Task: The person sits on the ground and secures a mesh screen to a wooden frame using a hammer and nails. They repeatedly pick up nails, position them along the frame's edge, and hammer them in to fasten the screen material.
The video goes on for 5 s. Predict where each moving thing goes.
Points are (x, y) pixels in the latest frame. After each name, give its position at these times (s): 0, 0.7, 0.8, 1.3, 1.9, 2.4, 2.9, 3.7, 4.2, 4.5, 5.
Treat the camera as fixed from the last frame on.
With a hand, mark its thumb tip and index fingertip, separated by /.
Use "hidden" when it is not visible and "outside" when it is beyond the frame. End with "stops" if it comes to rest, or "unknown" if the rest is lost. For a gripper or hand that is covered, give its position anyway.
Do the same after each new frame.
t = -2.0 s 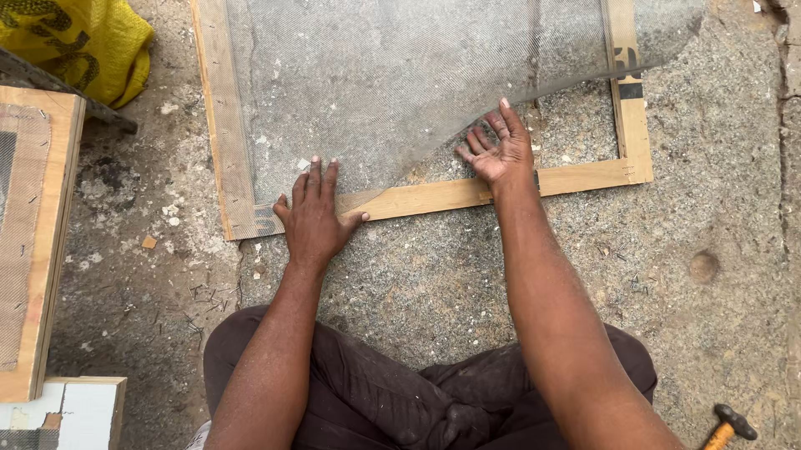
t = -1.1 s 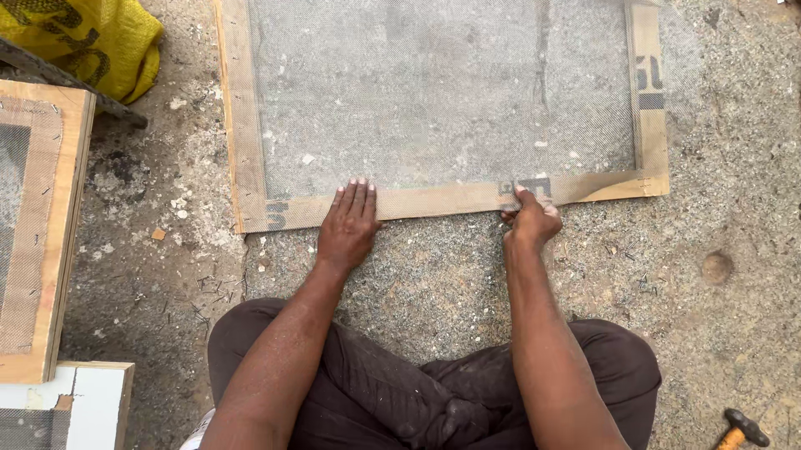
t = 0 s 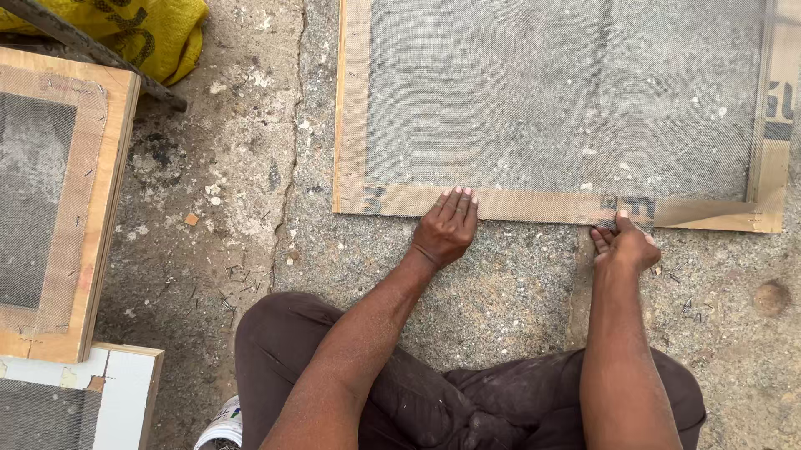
wooden frame with black print: (563, 85) (561, 128) stops
wire mesh sheet: (563, 87) (574, 83) (576, 81) (555, 127) (555, 127) (555, 127) (555, 127) (557, 132) (553, 130) (546, 128) (544, 133)
small metal nail: hidden hidden hidden hidden (749, 304) (721, 287) (460, 202) (378, 150) (397, 165) stops
left hand: (476, 208)/(472, 195) (478, 206)/(477, 195) (476, 209)/(479, 195) (464, 216)/(472, 195) (473, 213)/(477, 195) (486, 235)/(482, 205) (455, 197)/(458, 190) (375, 151)/(373, 153) (396, 171)/(398, 164) stops
right hand: (625, 215)/(621, 221) (491, 226)/(491, 188) (490, 223)/(494, 192) (520, 223)/(512, 207) (741, 308)/(750, 302) (717, 285)/(724, 283) (466, 202)/(477, 197) (447, 220)/(449, 219) (448, 209)/(447, 218) stops

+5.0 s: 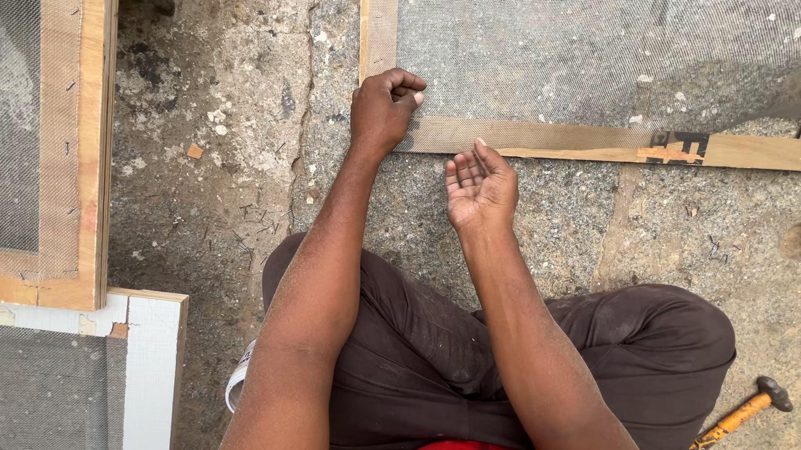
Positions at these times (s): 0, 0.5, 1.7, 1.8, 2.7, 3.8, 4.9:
wire mesh sheet: (601, 48) (600, 45) (580, 36) (579, 40) (571, 55) (592, 45) (592, 45)
hammer with orange handle: (742, 414) (742, 414) (742, 414) (742, 414) (742, 414) (741, 408) (792, 415)
small metal nail: (422, 93) (422, 93) (432, 105) (433, 108) (429, 118) (428, 128) (429, 138)
left hand: (420, 95)/(420, 86) (420, 95)/(421, 87) (428, 106)/(433, 97) (428, 106)/(433, 100) (426, 116)/(426, 118) (435, 138)/(434, 132) (428, 142)/(429, 133)
right hand: (484, 141)/(476, 146) (563, 132)/(549, 137) (434, 123)/(439, 122) (434, 125)/(438, 126) (434, 137)/(437, 132) (687, 255)/(716, 250) (710, 345)/(728, 353)

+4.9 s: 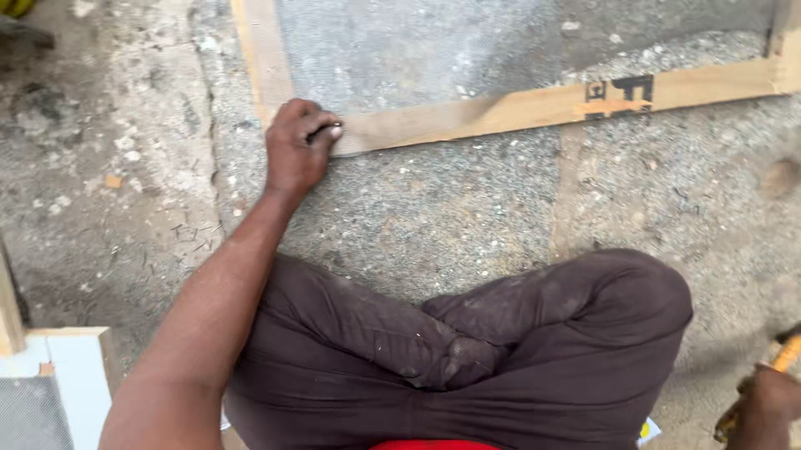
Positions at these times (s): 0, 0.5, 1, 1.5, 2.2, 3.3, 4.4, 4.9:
hammer with orange handle: (783, 359) (374, 163) (335, 175) (359, 175) (397, 164) (372, 181) (442, 250) (442, 250)
small metal nail: (338, 126) (329, 123) (318, 119) (324, 123) (324, 134) hidden hidden hidden
small metal nail: hidden hidden hidden hidden hidden hidden (724, 211) (726, 184)
left hand: (334, 131)/(332, 122) (329, 127)/(324, 121) (321, 127)/(317, 119) (320, 127)/(320, 123) (315, 159)/(308, 146) (308, 154)/(303, 149) (326, 162)/(329, 142) (428, 180)/(430, 166)
right hand: (682, 301)/(702, 306) (413, 210)/(413, 151) (374, 211)/(362, 163) (374, 215)/(370, 166) (401, 204)/(405, 154) (373, 213)/(355, 171) (716, 217)/(721, 205) (722, 182)/(725, 180)

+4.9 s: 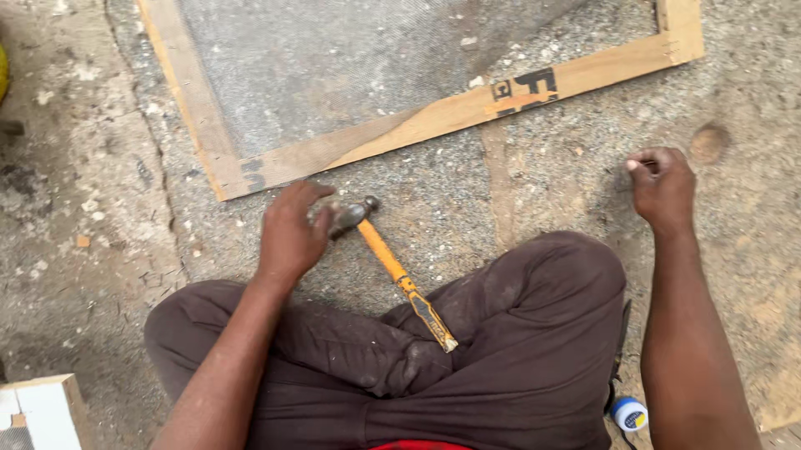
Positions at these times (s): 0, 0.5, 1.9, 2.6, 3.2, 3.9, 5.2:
wire mesh sheet: (407, 37) (407, 37) (319, 43) (294, 45) (250, 33) stops
hammer with orange handle: (393, 267) (393, 267) (393, 267) (393, 267) (386, 268) (336, 202) (319, 205)
small metal nail: (630, 160) (316, 171) (272, 142) (278, 146) (276, 156) (281, 161) (276, 178)
left hand: (331, 206)/(330, 192) (309, 182)/(308, 172) (281, 142)/(275, 143) (284, 146)/(284, 151) (292, 158)/(288, 154) (294, 161)/(291, 154) (289, 190)/(289, 188)
right hand: (624, 158)/(628, 156) (353, 171)/(355, 160) (292, 155)/(299, 161) (294, 160)/(298, 158) (356, 275)/(367, 227) (307, 220)/(280, 169) (299, 216)/(260, 175)

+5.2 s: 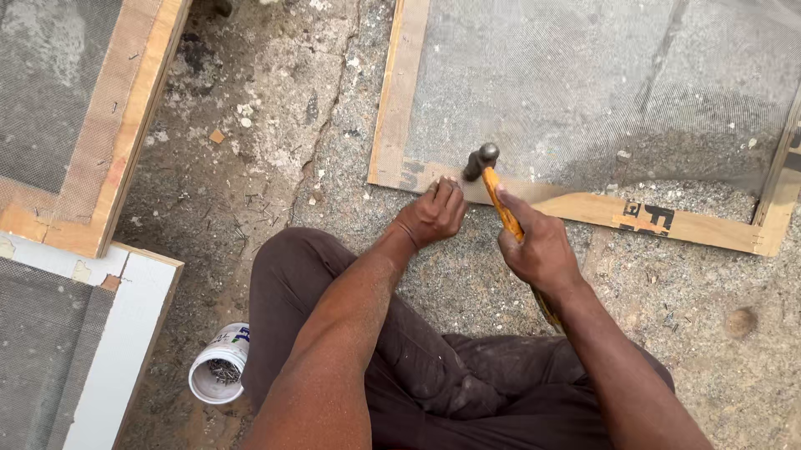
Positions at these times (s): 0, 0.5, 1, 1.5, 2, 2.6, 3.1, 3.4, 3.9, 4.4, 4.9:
hammer with orange handle: (511, 222) (525, 228) (523, 217) (539, 227) (487, 192) (469, 194) (452, 223) (467, 273) (479, 291) stops
left hand: (449, 190)/(449, 188) (451, 192)/(451, 191) (450, 191)/(451, 189) (445, 182)/(448, 180) (426, 162)/(421, 160) (424, 159)/(427, 153) (381, 124)/(383, 116) (408, 169)/(412, 149) (341, 274)/(314, 225) (342, 265)/(313, 217) (321, 269)/(288, 225)
right hand: (504, 224)/(500, 177) (515, 226)/(515, 181) (522, 232)/(521, 188) (532, 233)/(560, 196) (493, 207)/(497, 169) (480, 205)/(486, 172) (460, 219)/(461, 183) (469, 259)/(477, 230) (497, 224)/(518, 196) (500, 226)/(515, 191) (616, 200)/(633, 181)

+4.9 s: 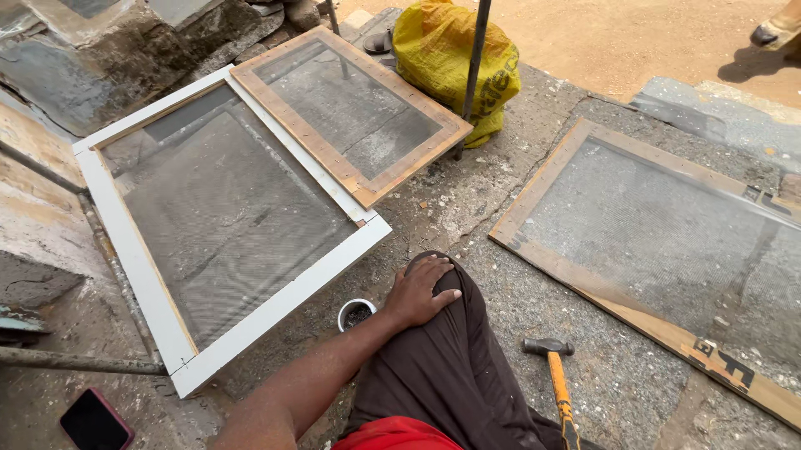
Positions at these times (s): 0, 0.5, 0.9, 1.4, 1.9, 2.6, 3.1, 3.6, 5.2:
small metal nail: hidden hidden outside outside outside hidden hidden (554, 269) (548, 285)
left hand: (456, 295)/(447, 266) (443, 283)/(440, 256) (445, 281)/(445, 255) (443, 270)/(443, 238) (494, 305)/(505, 268) (580, 385)/(603, 370) (551, 347)/(559, 345) (548, 278)/(556, 267) (532, 301)/(549, 293)
right hand: (710, 402)/(731, 399) outside outside outside outside (593, 365)/(607, 359) unknown

